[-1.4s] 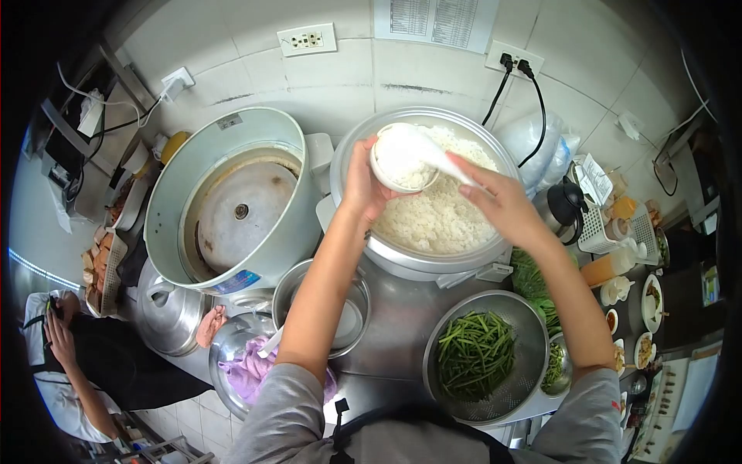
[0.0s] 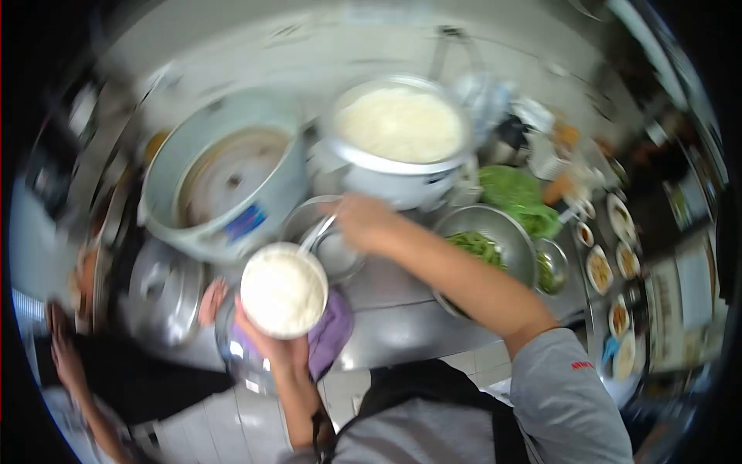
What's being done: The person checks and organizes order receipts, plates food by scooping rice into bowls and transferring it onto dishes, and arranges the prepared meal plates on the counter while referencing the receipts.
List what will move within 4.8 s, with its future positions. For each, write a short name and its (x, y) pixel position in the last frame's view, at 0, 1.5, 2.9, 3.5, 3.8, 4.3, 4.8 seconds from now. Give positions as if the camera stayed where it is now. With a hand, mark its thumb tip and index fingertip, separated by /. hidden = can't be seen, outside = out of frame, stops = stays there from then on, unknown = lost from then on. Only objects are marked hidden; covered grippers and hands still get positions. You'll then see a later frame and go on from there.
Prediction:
small white bowl of rice: (283, 291) (648, 394) (660, 279) (638, 252) stops
white rice paddle: (319, 232) hidden hidden hidden hidden hidden (389, 207)
small white sauce cup: hidden (676, 302) (642, 263) (590, 172) stops
left hand: (237, 301)/(260, 271) (661, 286)/(657, 285) (640, 265)/(644, 252) (586, 177)/(583, 162) (596, 175)/(584, 160) (644, 224)/(641, 219) (495, 336)/(496, 323)
right hand: (354, 239)/(335, 215) (646, 402)/(669, 385) (660, 275)/(669, 263) (639, 255)/(646, 241) (638, 254)/(647, 239) (661, 287)/(659, 286) (599, 371)/(592, 352)

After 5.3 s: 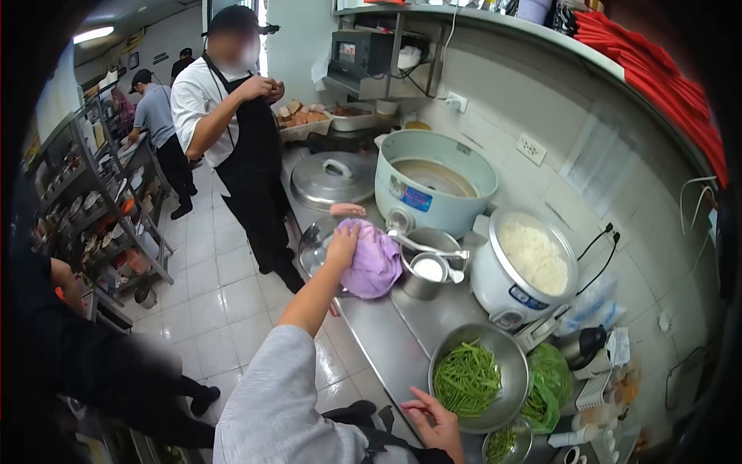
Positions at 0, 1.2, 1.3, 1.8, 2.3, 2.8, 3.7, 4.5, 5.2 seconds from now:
rice cooker lid: (328, 251) (551, 250) (551, 251) (547, 262) stops
purple towel: (369, 260) (535, 265) (534, 265) (532, 256) (527, 263) stops
left hand: (347, 249)/(355, 229) (557, 236)/(563, 236) (555, 238)/(560, 239) (549, 241)/(552, 240) (543, 234)/(566, 214) (549, 462)/(570, 444) outside outside outside
right hand: (413, 413)/(411, 399) (563, 436)/(583, 429) (564, 370)/(577, 357) (544, 271)/(551, 273) (641, 341)/(642, 343) unknown

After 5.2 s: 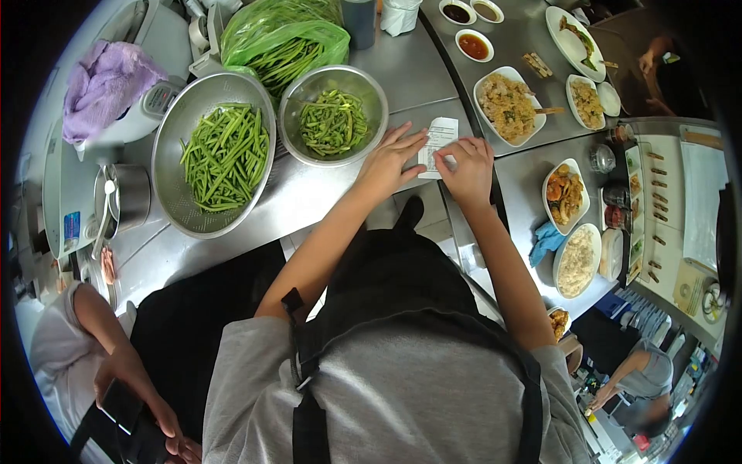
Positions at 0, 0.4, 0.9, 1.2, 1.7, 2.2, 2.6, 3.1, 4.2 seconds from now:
green-capped marker: (451, 159) (460, 162) (431, 161) (474, 171) hidden hidden hidden hidden hidden
right hand: (440, 155)/(448, 155) (450, 158)/(456, 159) (425, 159)/(430, 159) (467, 167)/(474, 166) (450, 186)/(458, 167) (441, 197)/(463, 173) (444, 202)/(459, 170) (459, 193)/(471, 171) unknown

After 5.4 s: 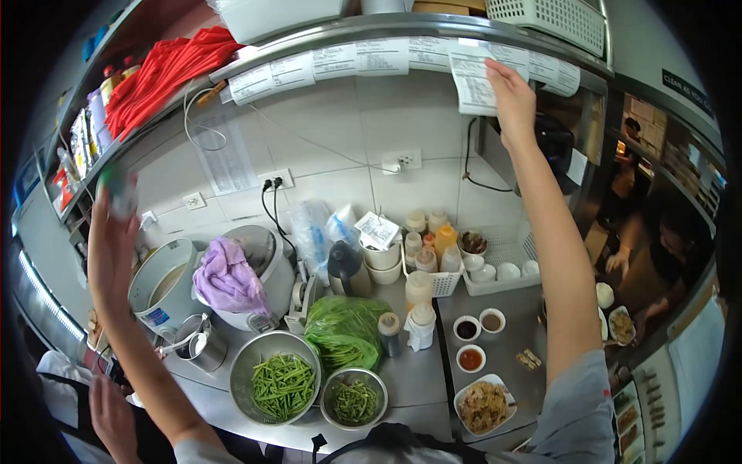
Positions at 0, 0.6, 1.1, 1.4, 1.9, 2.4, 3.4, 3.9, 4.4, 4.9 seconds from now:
long order receipt: (473, 81) (461, 78) (464, 62) stops
white order receipt: (566, 78) (566, 78) (566, 78) (565, 79) (589, 93) stops
short order receipt: (544, 68) (544, 68) (544, 68) (544, 68) (544, 68) (546, 69) (567, 76) stops
medium order receipt: (511, 59) (511, 59) (511, 59) (511, 59) (511, 59) (511, 59) (511, 59) (509, 66) (538, 69) (538, 71)
left hand: (99, 200)/(117, 173) (152, 402)/(150, 393) (127, 373)/(120, 365) (131, 383)/(119, 381) (148, 382)/(132, 377) (157, 372)/(148, 370) (174, 380)/(164, 376) (185, 381)/(172, 370) (183, 384)/(170, 374) (195, 385)/(182, 374)
right hand: (491, 71)/(486, 64) (480, 66)/(476, 56) (533, 69)/(540, 66) (569, 81)/(570, 80) (595, 96)/(594, 85) (545, 70)/(547, 68) (573, 84)/(581, 82) (515, 71)/(513, 63) (544, 73)/(547, 65) (479, 66)/(477, 58)

